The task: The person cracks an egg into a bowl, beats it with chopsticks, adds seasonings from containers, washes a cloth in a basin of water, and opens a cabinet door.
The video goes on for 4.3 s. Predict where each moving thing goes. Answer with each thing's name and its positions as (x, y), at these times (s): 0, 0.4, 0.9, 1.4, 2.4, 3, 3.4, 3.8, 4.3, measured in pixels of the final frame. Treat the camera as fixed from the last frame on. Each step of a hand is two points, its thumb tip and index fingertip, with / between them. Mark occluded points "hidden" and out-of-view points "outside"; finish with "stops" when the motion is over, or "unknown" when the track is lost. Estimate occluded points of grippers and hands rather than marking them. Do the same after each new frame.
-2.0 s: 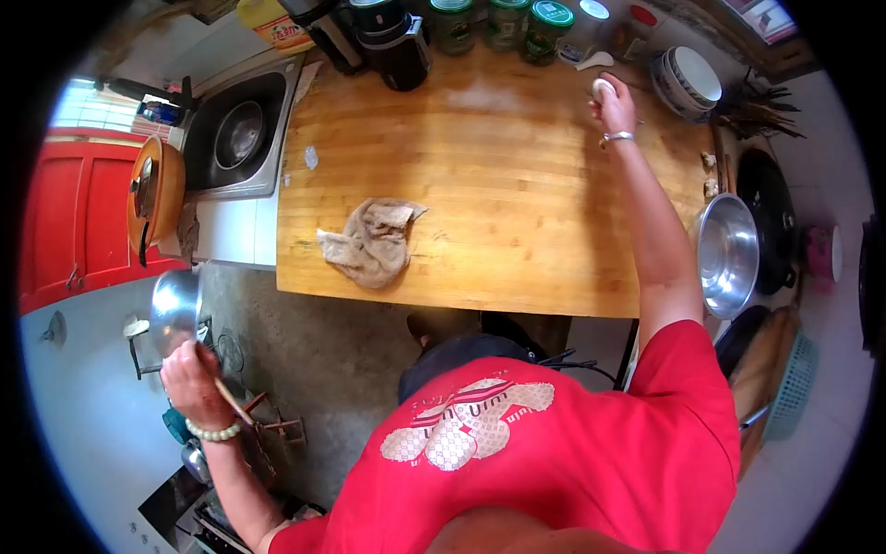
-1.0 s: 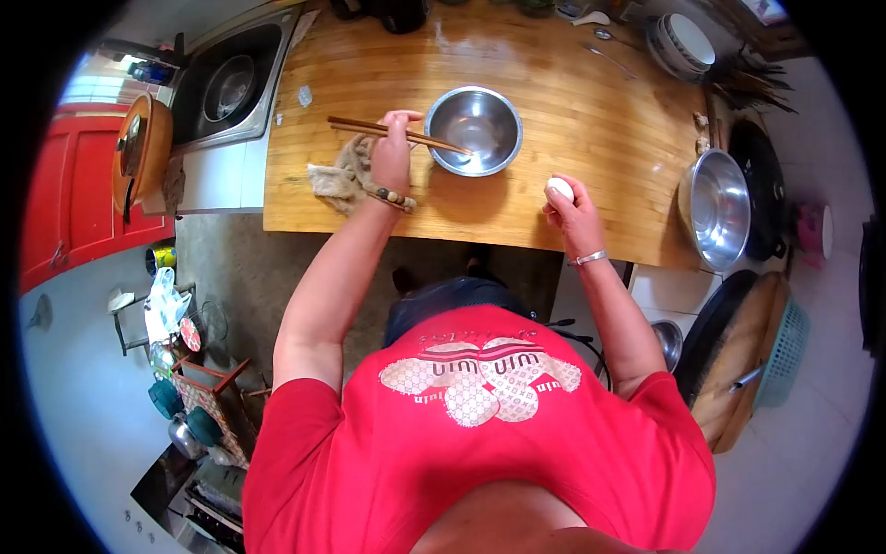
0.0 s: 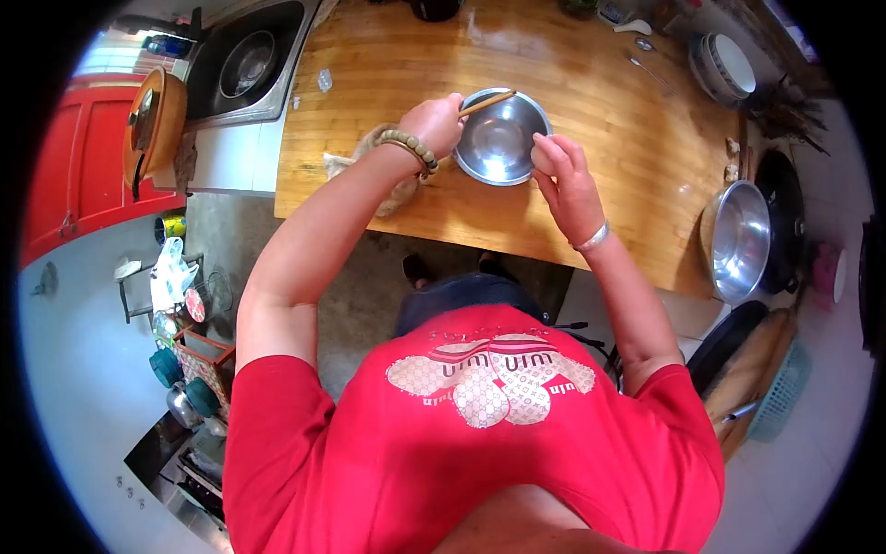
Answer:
pair of wooden chopsticks: (450, 118) (460, 116) (471, 121) (474, 118) (483, 116) (486, 111) (488, 107) stops
egg (shell): (543, 158) (511, 134) (510, 146) (507, 140) (505, 129) (506, 121) stops
left hand: (464, 114)/(458, 109) (487, 138)/(496, 110) (508, 156)/(507, 141) (505, 150)/(495, 141) (504, 136)/(496, 130) (503, 128)/(500, 119) (504, 125)/(496, 119) (502, 128)/(504, 122) (494, 128)/(498, 110)
right hand: (535, 170)/(541, 139) (521, 120)/(505, 128) (506, 152)/(505, 140) (508, 147)/(504, 137) (505, 143)/(499, 126) (511, 132)/(503, 116) (513, 129)/(504, 108) (515, 130)/(511, 104) (525, 144)/(510, 114)

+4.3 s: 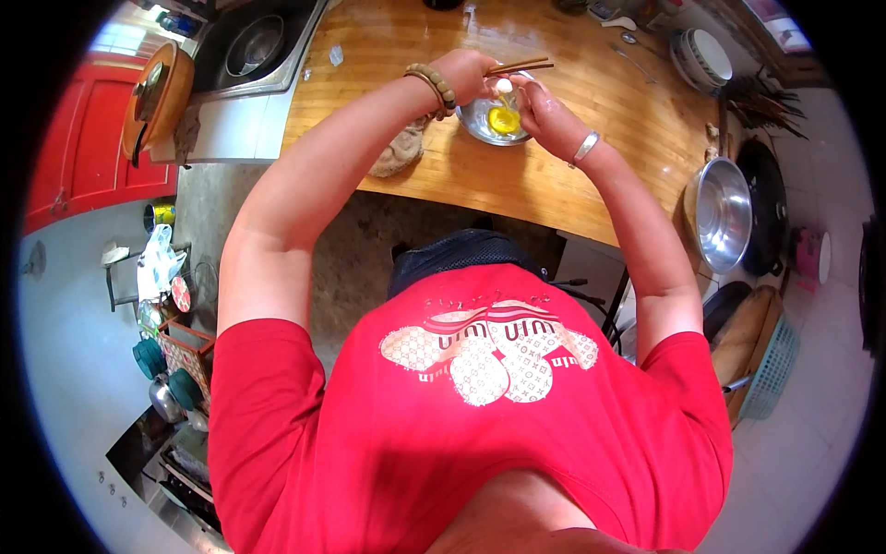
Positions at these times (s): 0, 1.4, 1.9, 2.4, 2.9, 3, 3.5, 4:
pair of wooden chopsticks: (487, 72) (468, 57) (486, 51) (477, 47) (478, 47) (483, 50) (470, 57) (482, 77)
egg (shell): (505, 87) (498, 73) (511, 70) (503, 70) (507, 71) (506, 75) (492, 71) hidden
left hand: (495, 94)/(499, 79) (492, 80)/(493, 72) (511, 79)/(513, 70) (501, 76)/(497, 70) (504, 76)/(503, 66) (510, 81)/(509, 74) (482, 78)/(480, 60) (506, 87)/(508, 61)
right hand: (523, 108)/(510, 81) (525, 106)/(508, 77) (526, 111)/(512, 78) (525, 113)/(517, 79) (522, 115)/(509, 89) (520, 112)/(506, 86) (526, 114)/(522, 92) (532, 104)/(541, 83)

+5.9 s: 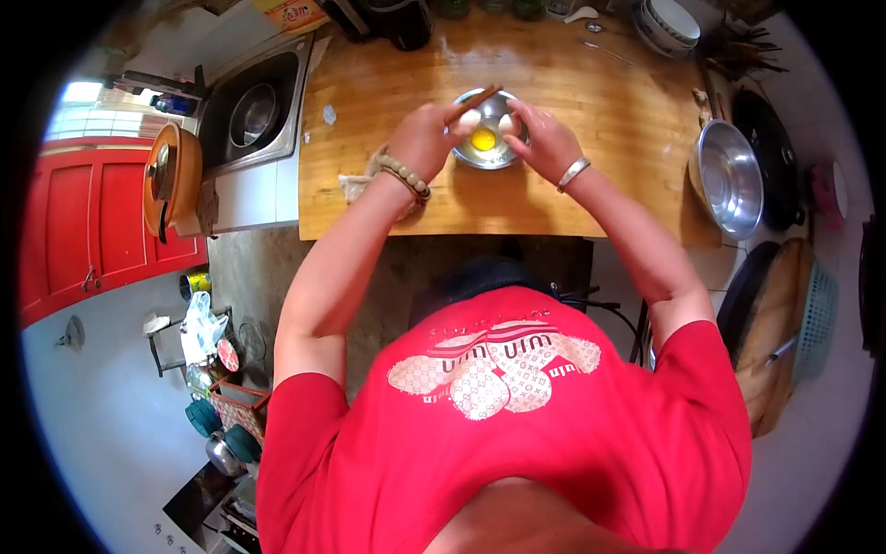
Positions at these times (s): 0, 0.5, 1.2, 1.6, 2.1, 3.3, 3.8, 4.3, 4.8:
pair of wooden chopsticks: (443, 122) (441, 127) (435, 123) (429, 135) (414, 132) (222, 354) (298, 432) (246, 292) (421, 133)
egg (shell): (487, 122) (488, 120) (487, 119) (485, 124) (464, 119) (271, 189) (264, 184) stops
beige cloth: (381, 187) (381, 187) (381, 187) (381, 187) (381, 187) (381, 187) (371, 180) (365, 176) (371, 172)
left hand: (469, 131)/(466, 113) (461, 132)/(459, 109) (460, 127)/(459, 110) (463, 124)/(461, 109) (445, 125)/(455, 120) (215, 341)/(224, 333) (288, 435)/(293, 432) (226, 296)/(235, 281) (425, 123)/(429, 128)
right hand: (512, 136)/(516, 106) (510, 132)/(512, 106) (513, 126)/(514, 103) (512, 140)/(513, 120) (521, 112)/(519, 91) (271, 203)/(266, 182) (267, 200)/(252, 177) (378, 170)/(386, 152) (525, 137)/(528, 140)

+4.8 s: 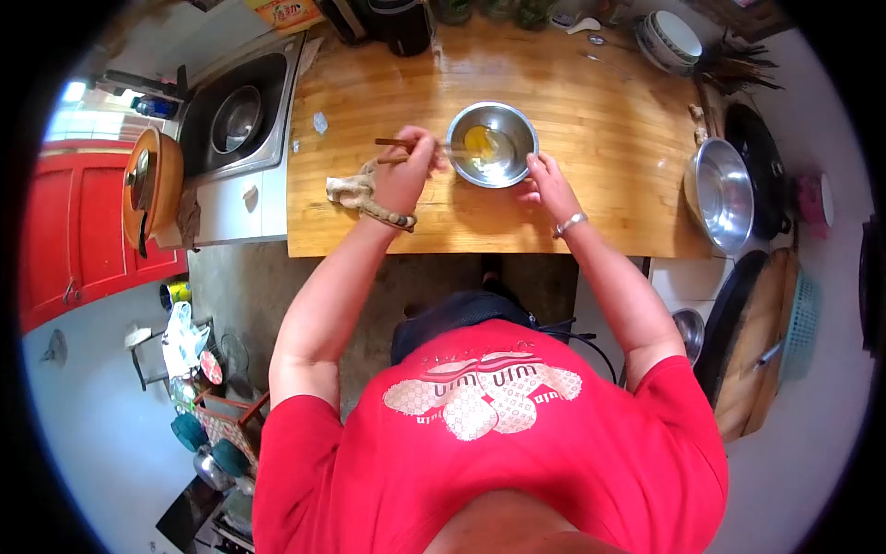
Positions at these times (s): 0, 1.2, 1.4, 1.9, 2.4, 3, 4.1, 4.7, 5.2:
small steel bowl: (491, 144) (275, 338) (255, 355) (203, 364) (187, 347) (175, 355) (175, 358) (182, 367) (226, 420)
pair of wooden chopsticks: (426, 150) (252, 404) (241, 426) (204, 414) (178, 385) (170, 372) (172, 375) (183, 385) (230, 437)
left hand: (431, 139)/(435, 145) (242, 403)/(249, 399) (229, 422)/(234, 416) (195, 413)/(199, 406) (173, 390)/(176, 385) (165, 370)/(168, 370) (169, 372)/(171, 378) (180, 383)/(181, 387) (224, 435)/(226, 430)
right hand: (531, 156)/(531, 157) (271, 337)/(282, 322) (249, 356)/(257, 341) (191, 358)/(195, 345) (176, 337)/(180, 326) (161, 345)/(171, 339) unknown

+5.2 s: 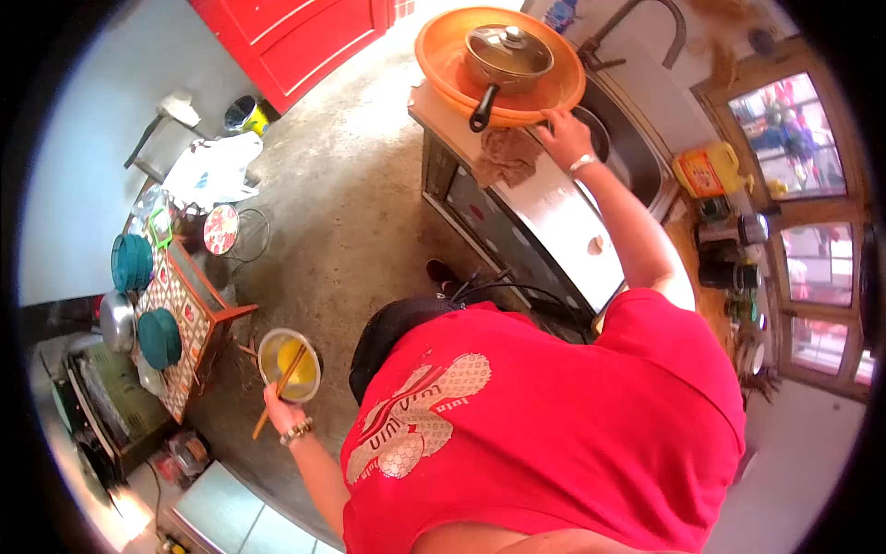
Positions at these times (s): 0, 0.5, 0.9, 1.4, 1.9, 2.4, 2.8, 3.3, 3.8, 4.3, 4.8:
small steel bowl: (289, 366) (291, 359) (288, 330) (291, 287) (295, 271) (291, 245) (282, 245) (282, 246) (285, 231) (285, 227) (284, 250)
pair of wooden chopsticks: (280, 391) (283, 385) (279, 359) (278, 314) (281, 297) (274, 272) (269, 267) (269, 269) (273, 250) (272, 244) (271, 277)
left hand: (271, 382)/(276, 375) (278, 375)/(286, 367) (274, 346)/(282, 340) (274, 300)/(282, 298) (277, 282)/(285, 279) (274, 257)/(283, 254) (264, 256)/(272, 254) (268, 261)/(277, 257) (269, 242)/(278, 239) (266, 238)/(276, 234) (267, 265)/(276, 259)
right hand: (541, 129)/(545, 114) (587, 173)/(584, 166) (575, 154)/(576, 146) (624, 101)/(626, 83) (639, 87)/(628, 72) (590, 172)/(599, 173) (573, 177)/(570, 180) (571, 176)/(568, 177) (569, 173)/(566, 174) (596, 97)/(600, 98) (605, 63)/(616, 66)

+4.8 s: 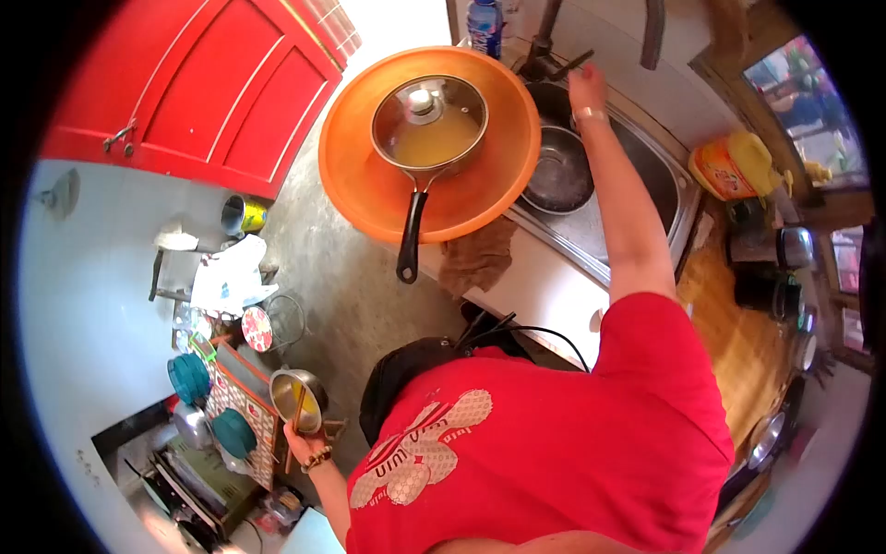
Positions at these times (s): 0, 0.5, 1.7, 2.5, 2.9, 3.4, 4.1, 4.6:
small steel bowl: (298, 399) (298, 403) (306, 407) (296, 409) (300, 421) (298, 411) (300, 405) (299, 401)
pair of wooden chopsticks: (295, 425) (297, 428) (306, 430) (293, 432) (298, 444) (295, 435) (297, 427) (297, 422)
saucepan with glass lid and black handle: (429, 126) (431, 125) (563, 128) (575, 168) (560, 164) stops
left hand: (288, 418)/(294, 407) (288, 422)/(293, 410) (299, 425)/(305, 417) (289, 426)/(295, 416) (292, 439)/(297, 427) (289, 429)/(295, 418) (291, 422)/(298, 411) (290, 418)/(296, 407)
right hand: (563, 68)/(580, 64) (417, 154)/(419, 170) (606, 178)/(606, 219) (600, 192)/(601, 220) (584, 185)/(590, 210) (585, 189)/(582, 211) (590, 188)/(588, 208) (590, 193)/(590, 207)

